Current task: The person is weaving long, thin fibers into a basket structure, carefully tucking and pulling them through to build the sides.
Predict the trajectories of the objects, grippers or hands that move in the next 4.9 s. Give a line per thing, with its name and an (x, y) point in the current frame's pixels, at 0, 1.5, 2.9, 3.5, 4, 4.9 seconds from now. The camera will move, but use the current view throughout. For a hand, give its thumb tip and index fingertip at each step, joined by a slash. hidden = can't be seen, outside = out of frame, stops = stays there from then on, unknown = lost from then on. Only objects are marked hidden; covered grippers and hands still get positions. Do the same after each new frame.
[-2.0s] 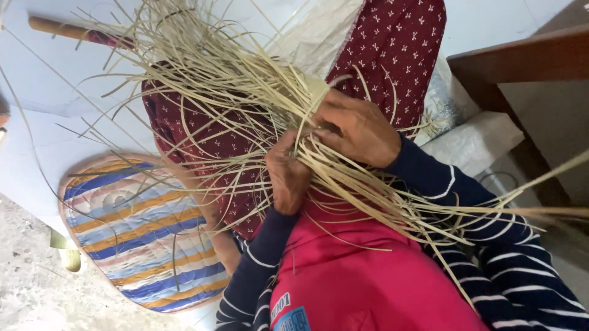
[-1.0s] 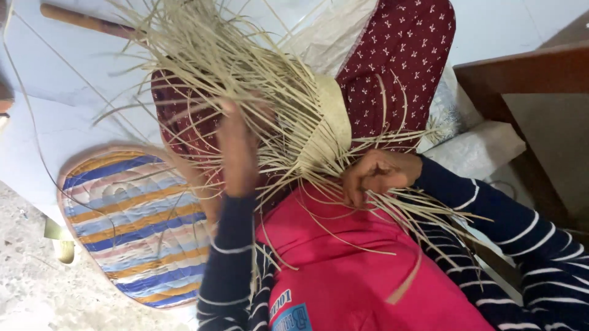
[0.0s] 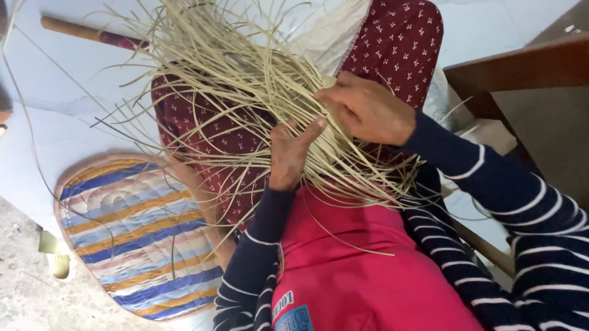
partly woven straw basket with long loose fibers: (311, 118) (315, 118) (318, 117) (318, 118) (319, 118) (328, 111)
left hand: (323, 123)/(315, 124) (330, 126)/(304, 125) (341, 119)/(330, 140) (334, 125)/(328, 131) (341, 123)/(337, 122) (352, 122)/(350, 127)
right hand: (343, 108)/(319, 98) (344, 86)/(329, 80) (342, 108)/(335, 110) (344, 112)/(347, 113) (354, 120)/(343, 116) (349, 101)/(348, 104)

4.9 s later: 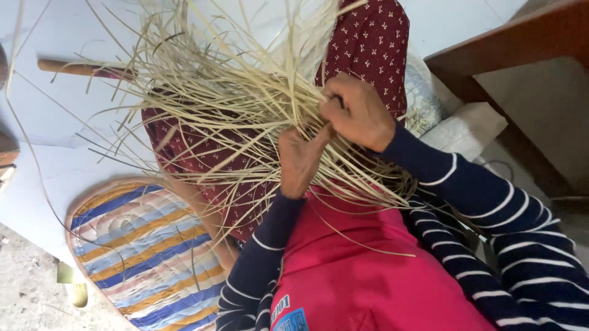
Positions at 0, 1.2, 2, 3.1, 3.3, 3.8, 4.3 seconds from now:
partly woven straw basket with long loose fibers: (307, 118) (302, 123) (291, 119) (286, 122) stops
left hand: (331, 127)/(331, 132) (297, 107)/(297, 142) (304, 131)/(298, 133) (280, 157)/(280, 159) (277, 158)/(281, 163) (284, 163)/(285, 171) (288, 167)/(287, 174)
right hand: (329, 106)/(328, 109) (306, 146)/(337, 110) (310, 159)/(319, 128) (303, 167)/(315, 159) (342, 150)/(344, 159) (304, 132)/(310, 131) (297, 119)/(301, 125)

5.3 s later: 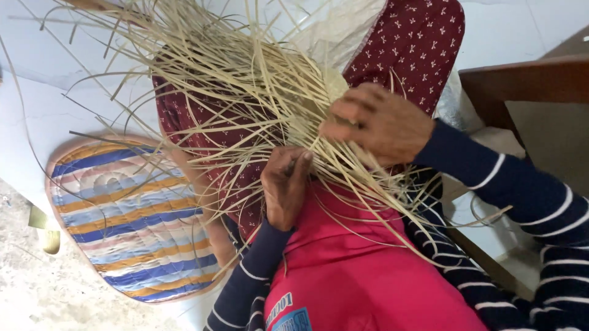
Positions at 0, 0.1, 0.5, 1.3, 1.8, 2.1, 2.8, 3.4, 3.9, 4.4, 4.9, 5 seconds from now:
left hand: (310, 153)/(313, 163) (312, 154)/(314, 161) (311, 154)/(313, 158) (306, 149)/(310, 153) (315, 150)/(314, 154) (302, 159)/(300, 153) (310, 144)/(312, 148) (319, 145)/(318, 149) (323, 146)/(320, 148) (322, 137)/(320, 157) (301, 155)/(311, 138) (314, 142)/(306, 134)
right hand: (343, 141)/(324, 121) (328, 143)/(306, 137) (313, 157)/(317, 154) (310, 158)/(319, 151) (310, 148)/(308, 139) (316, 154)/(312, 152) (323, 152)/(310, 144) (319, 146)/(319, 138) (314, 139)/(311, 133) (326, 145)/(320, 142) (329, 143)/(320, 140) (329, 147)/(324, 144)

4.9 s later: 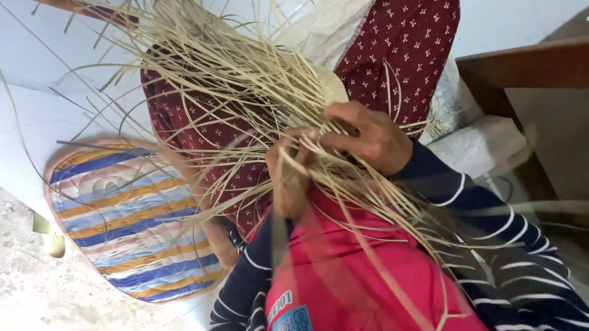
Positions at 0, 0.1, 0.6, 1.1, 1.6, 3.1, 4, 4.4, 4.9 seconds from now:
left hand: (297, 150)/(307, 133) (310, 136)/(302, 128) (309, 139)/(317, 130) (325, 132)/(319, 134) (318, 134)/(316, 134) (319, 132)/(315, 140) (174, 86)/(191, 95) (321, 110)/(306, 115) (334, 117)/(318, 116)
right hand: (325, 137)/(316, 134) (325, 141)/(319, 138) (330, 132)/(317, 125) (327, 109)/(326, 112) (330, 120)/(333, 125) (369, 148)/(342, 136) (355, 204)/(346, 192) (358, 186)/(339, 196) (347, 145)/(330, 143)

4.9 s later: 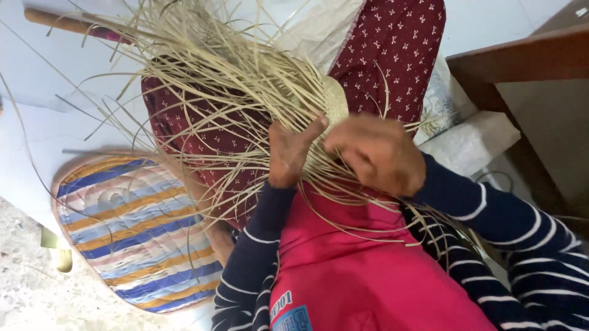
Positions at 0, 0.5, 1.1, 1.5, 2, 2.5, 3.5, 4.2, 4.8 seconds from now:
partly woven straw basket with long loose fibers: (307, 116) (310, 116) (314, 115) (320, 114) (314, 115) (309, 112) (305, 117) stops
left hand: (327, 120)/(312, 120) (335, 120)/(318, 117) (334, 118)/(324, 114) (330, 122)/(320, 124) (282, 101)/(295, 130) (319, 121)/(315, 118) (303, 156)/(305, 158) (305, 155)/(308, 160) (299, 156)/(305, 160)
right hand: (340, 147)/(324, 146) (335, 122)/(330, 114) (337, 118)/(329, 115) (346, 83)/(338, 62) (335, 133)/(319, 105) (332, 133)/(322, 112) (330, 140)/(326, 111) (335, 132)/(303, 139) (305, 161)/(303, 157)

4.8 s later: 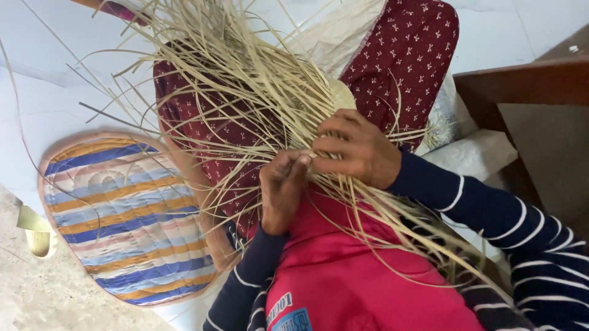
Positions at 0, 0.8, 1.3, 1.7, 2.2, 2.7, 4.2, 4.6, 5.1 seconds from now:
left hand: (307, 156)/(312, 160) (307, 152)/(309, 151) (313, 152)/(311, 146) (319, 155)/(321, 155) (317, 150)/(318, 154) (318, 148)/(318, 153) (325, 141)/(330, 149) (323, 142)/(325, 144) (334, 145)/(327, 142)
right hand: (313, 161)/(311, 157) (313, 140)/(306, 138) (315, 153)/(320, 154) (314, 143)/(312, 143) (321, 156)/(321, 152) (324, 160)/(322, 151) (333, 153)/(328, 147) (330, 142)/(327, 122) (334, 117)/(337, 108)

